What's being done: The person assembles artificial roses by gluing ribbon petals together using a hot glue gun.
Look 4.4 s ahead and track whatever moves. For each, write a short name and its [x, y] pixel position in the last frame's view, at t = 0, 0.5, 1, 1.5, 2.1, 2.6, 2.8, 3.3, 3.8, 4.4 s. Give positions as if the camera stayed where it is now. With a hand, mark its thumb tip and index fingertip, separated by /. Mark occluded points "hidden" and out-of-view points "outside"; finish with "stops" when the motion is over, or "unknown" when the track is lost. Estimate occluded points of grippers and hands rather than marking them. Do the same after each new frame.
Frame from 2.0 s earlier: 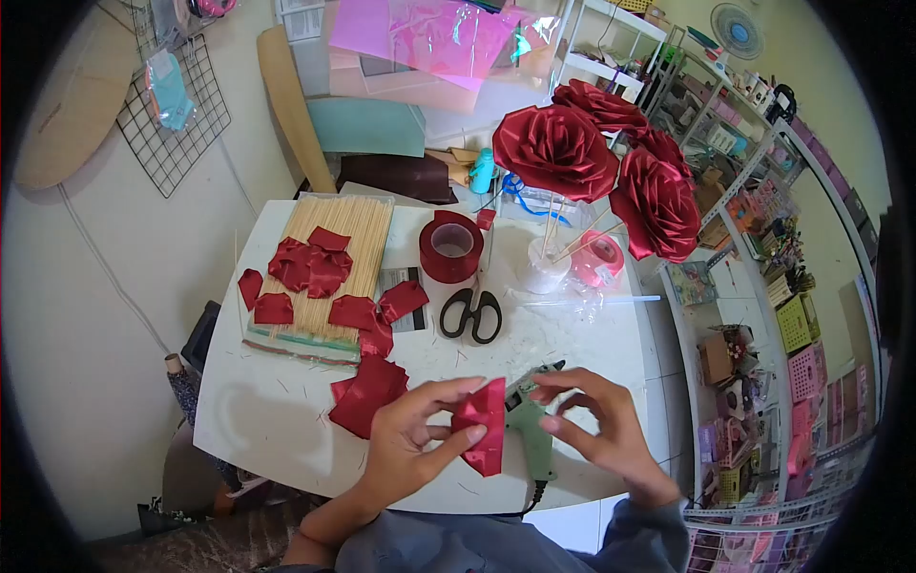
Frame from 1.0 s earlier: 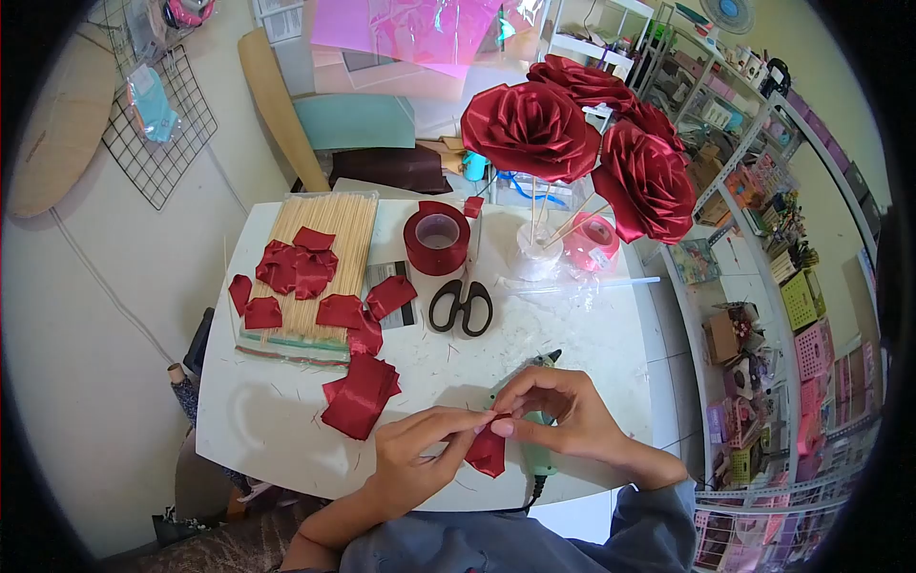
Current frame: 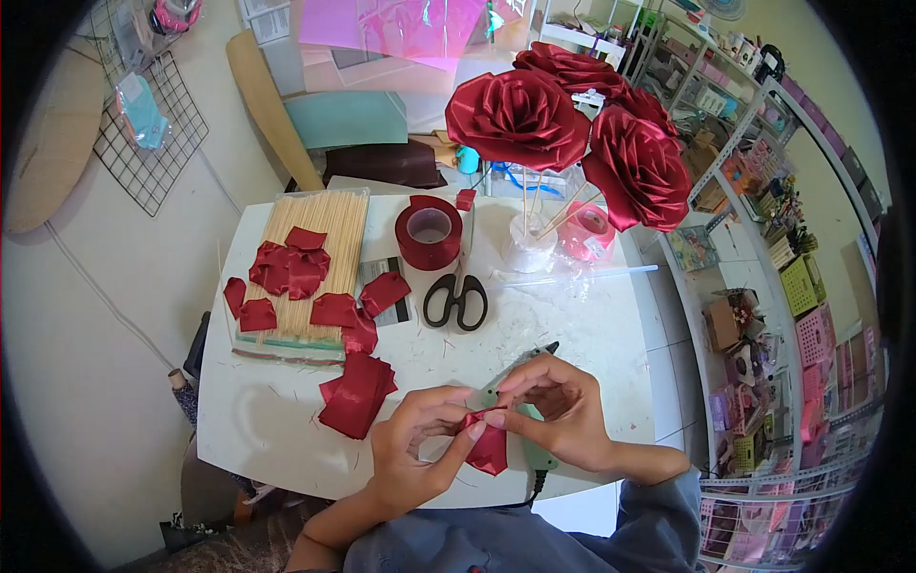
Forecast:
red satin ribbon petal: [488, 443] [483, 441] [482, 440] [488, 455] [481, 446] [502, 404] [497, 400] [497, 416] [493, 443] [485, 448]
left hand: [476, 429]/[460, 390] [475, 421]/[445, 377] [474, 426]/[441, 378] [479, 432]/[460, 384] [462, 417]/[442, 382] [470, 427]/[447, 382] [486, 441]/[467, 381] [483, 437]/[463, 372] [478, 438]/[452, 366] [474, 441]/[437, 357]
right hand: [495, 420]/[500, 387] [493, 417]/[504, 384] [489, 419]/[499, 421] [493, 435]/[497, 436] [499, 428]/[500, 422] [500, 416]/[505, 406] [500, 419]/[506, 410] [508, 403]/[496, 382] [513, 421]/[489, 409] [498, 448]/[482, 419]

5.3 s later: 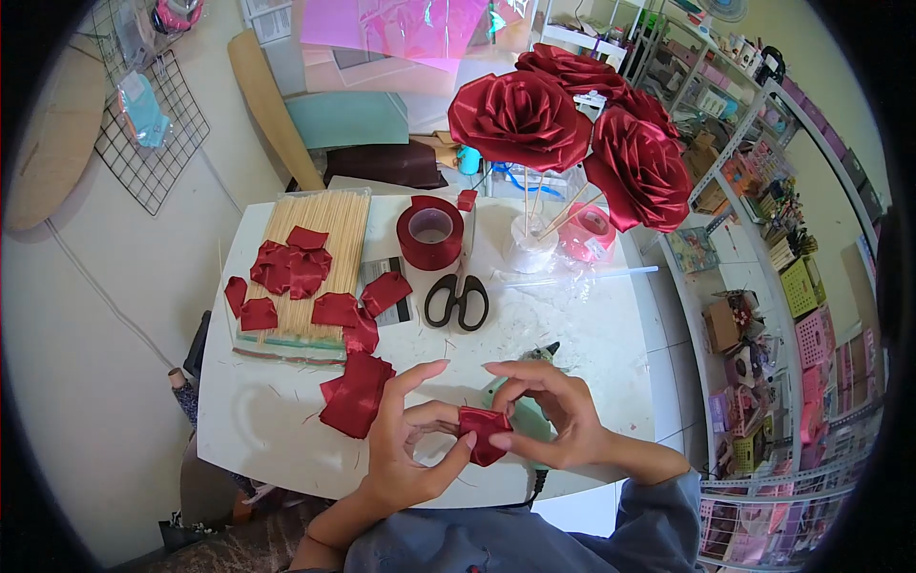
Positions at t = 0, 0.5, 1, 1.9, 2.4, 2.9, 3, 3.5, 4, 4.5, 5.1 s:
red satin ribbon petal: [484, 433] [487, 464] [409, 418] [334, 315] stops
red satin ribbon petal: [356, 395] [356, 395] [356, 395] [356, 395] [357, 396] [322, 378] [329, 396] [438, 396] [458, 405] [458, 411] [423, 378]
green hot glue gun: [522, 401] [522, 401] [522, 401] [544, 400] [585, 400] [577, 416] [570, 419] [551, 434] [541, 435] [539, 433] [527, 443]
left hand: [471, 435]/[434, 360] [483, 450]/[464, 375] [388, 403]/[346, 373] [318, 373]/[297, 356] [341, 392]/[328, 384] [304, 387]/[302, 380] [310, 393]/[309, 380] [423, 399]/[438, 372] [428, 417]/[454, 377] [425, 422]/[455, 382] [418, 392]/[416, 359]
right hand: [500, 436]/[490, 367] [500, 456]/[474, 385] [553, 426]/[556, 342] [530, 446]/[556, 404] [557, 446]/[559, 407] [551, 443]/[540, 423] [546, 445]/[532, 424] [512, 463]/[516, 440] [501, 462]/[510, 439] [501, 460]/[510, 442] [496, 467]/[500, 443]

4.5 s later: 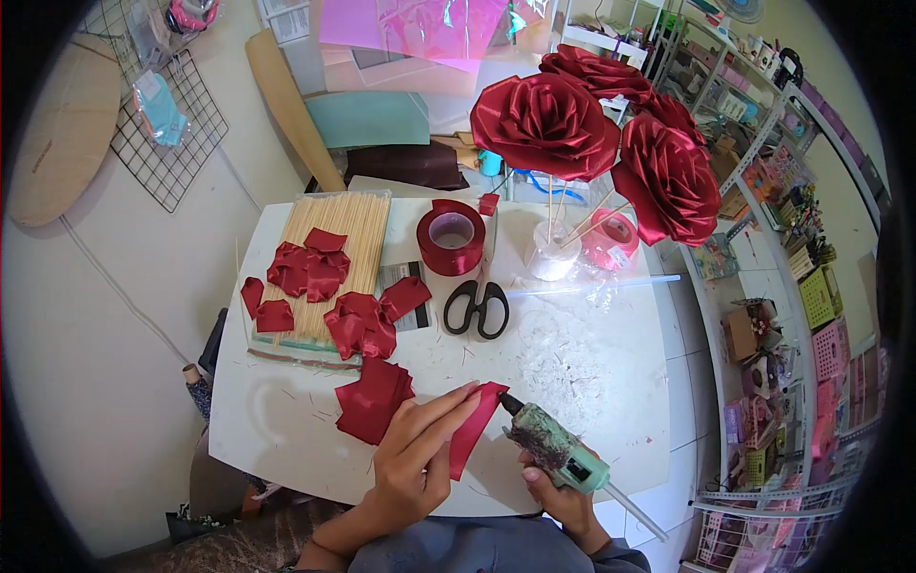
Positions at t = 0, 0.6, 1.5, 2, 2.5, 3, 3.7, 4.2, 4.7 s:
red satin ribbon petal: [474, 425] [440, 391] [429, 381] [457, 403] [507, 424] [510, 432] [511, 437] [510, 440] [513, 445]
green hot glue gun: [554, 446] [542, 455] [539, 441] [545, 408] [554, 395] stops
left hand: [440, 432]/[472, 395] [434, 402]/[433, 369] [426, 397]/[409, 357] [448, 410]/[434, 357] [501, 427]/[501, 380] [508, 436]/[507, 388] [507, 445]/[513, 395] [509, 446]/[512, 394] [514, 449]/[525, 401]
right hand: [514, 471]/[524, 453] [509, 479]/[514, 454] [507, 471]/[527, 458] [547, 444]/[577, 410] [538, 417]/[542, 387] [542, 423]/[537, 409] [546, 433]/[533, 413] [544, 441]/[535, 422] [527, 427]/[548, 380]

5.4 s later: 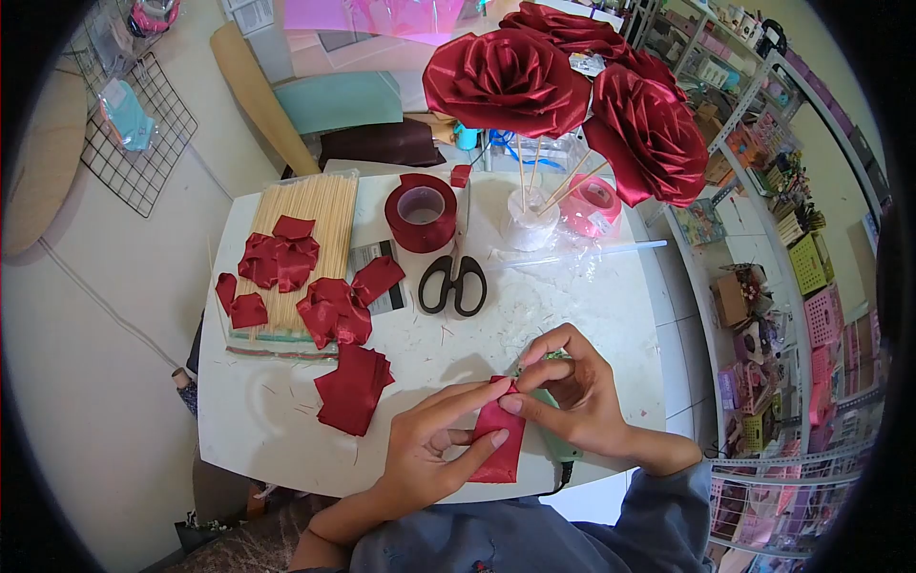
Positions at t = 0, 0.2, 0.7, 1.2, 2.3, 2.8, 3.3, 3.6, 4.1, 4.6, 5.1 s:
red satin ribbon petal: [498, 431] [498, 431] [475, 411] [475, 408] [477, 397] [479, 397] [472, 394] [467, 390] [498, 398] [498, 400] [494, 413]
right hand: [511, 403]/[529, 358] [513, 403]/[528, 359] [521, 438]/[507, 419] [508, 447]/[506, 428] [499, 424]/[519, 394] [499, 422]/[526, 395] [498, 421]/[509, 367] [505, 404]/[520, 352] [532, 370]/[539, 329] [516, 377]/[514, 385] [511, 390]/[512, 397]

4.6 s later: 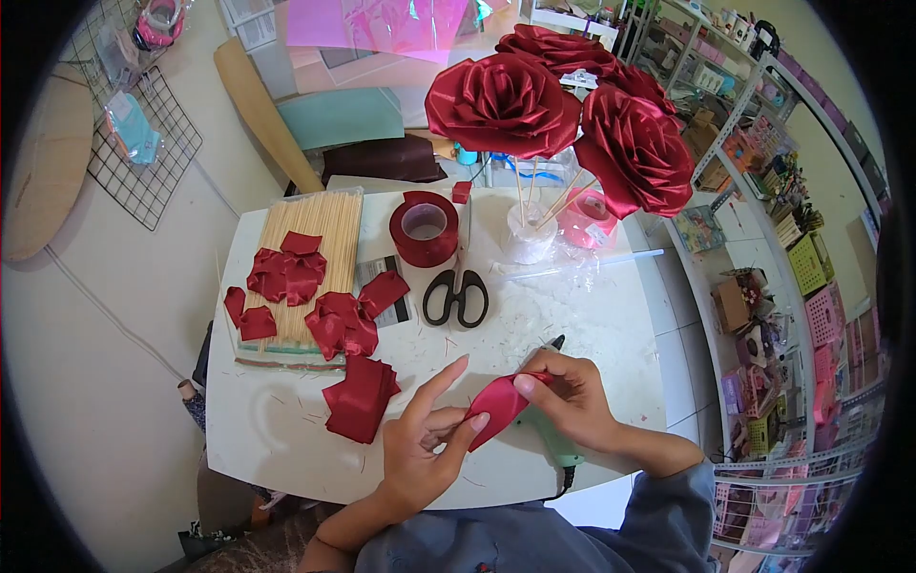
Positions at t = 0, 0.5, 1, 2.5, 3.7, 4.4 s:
red satin ribbon petal: [499, 405] [496, 418] [481, 414] [441, 398] [444, 404] [420, 391]
green hot glue gun: [544, 411] [544, 411] [544, 411] [535, 438] [528, 430] [516, 454]
left hand: [482, 419]/[457, 358] [498, 441]/[478, 366] [477, 431]/[467, 363] [439, 403]/[443, 375] [444, 411]/[447, 375] [424, 404]/[404, 360]
right hand: [517, 383]/[516, 391] [512, 395]/[513, 402] [545, 401]/[551, 383] [504, 465]/[512, 434] [496, 456]/[502, 439] [485, 482]/[497, 457]

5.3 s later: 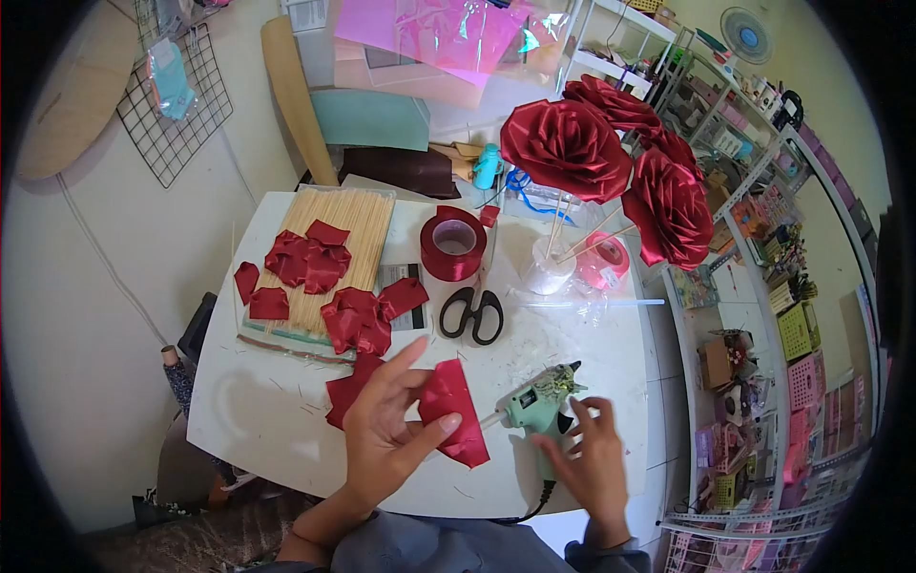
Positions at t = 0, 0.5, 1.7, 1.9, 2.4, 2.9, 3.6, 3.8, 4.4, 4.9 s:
red satin ribbon petal: [452, 411] [502, 440] [499, 446] [496, 444] [492, 444] [489, 443] [513, 423] [516, 415] [517, 437] [509, 457]
left hand: [452, 416]/[416, 338] [502, 451]/[500, 393] [491, 433]/[487, 407] [486, 428]/[480, 404] [475, 423]/[463, 405] [474, 423]/[457, 401] [477, 443]/[458, 390] [489, 450]/[471, 393] [508, 465]/[501, 417] [496, 454]/[504, 434]
right hand: [549, 436]/[579, 402] [531, 414]/[518, 395] [507, 429]/[507, 412] [506, 425]/[509, 392] [504, 426]/[519, 385] [512, 430]/[519, 380] [510, 437]/[524, 370] [517, 432]/[533, 362] [530, 417]/[522, 396] [529, 437]/[515, 425]

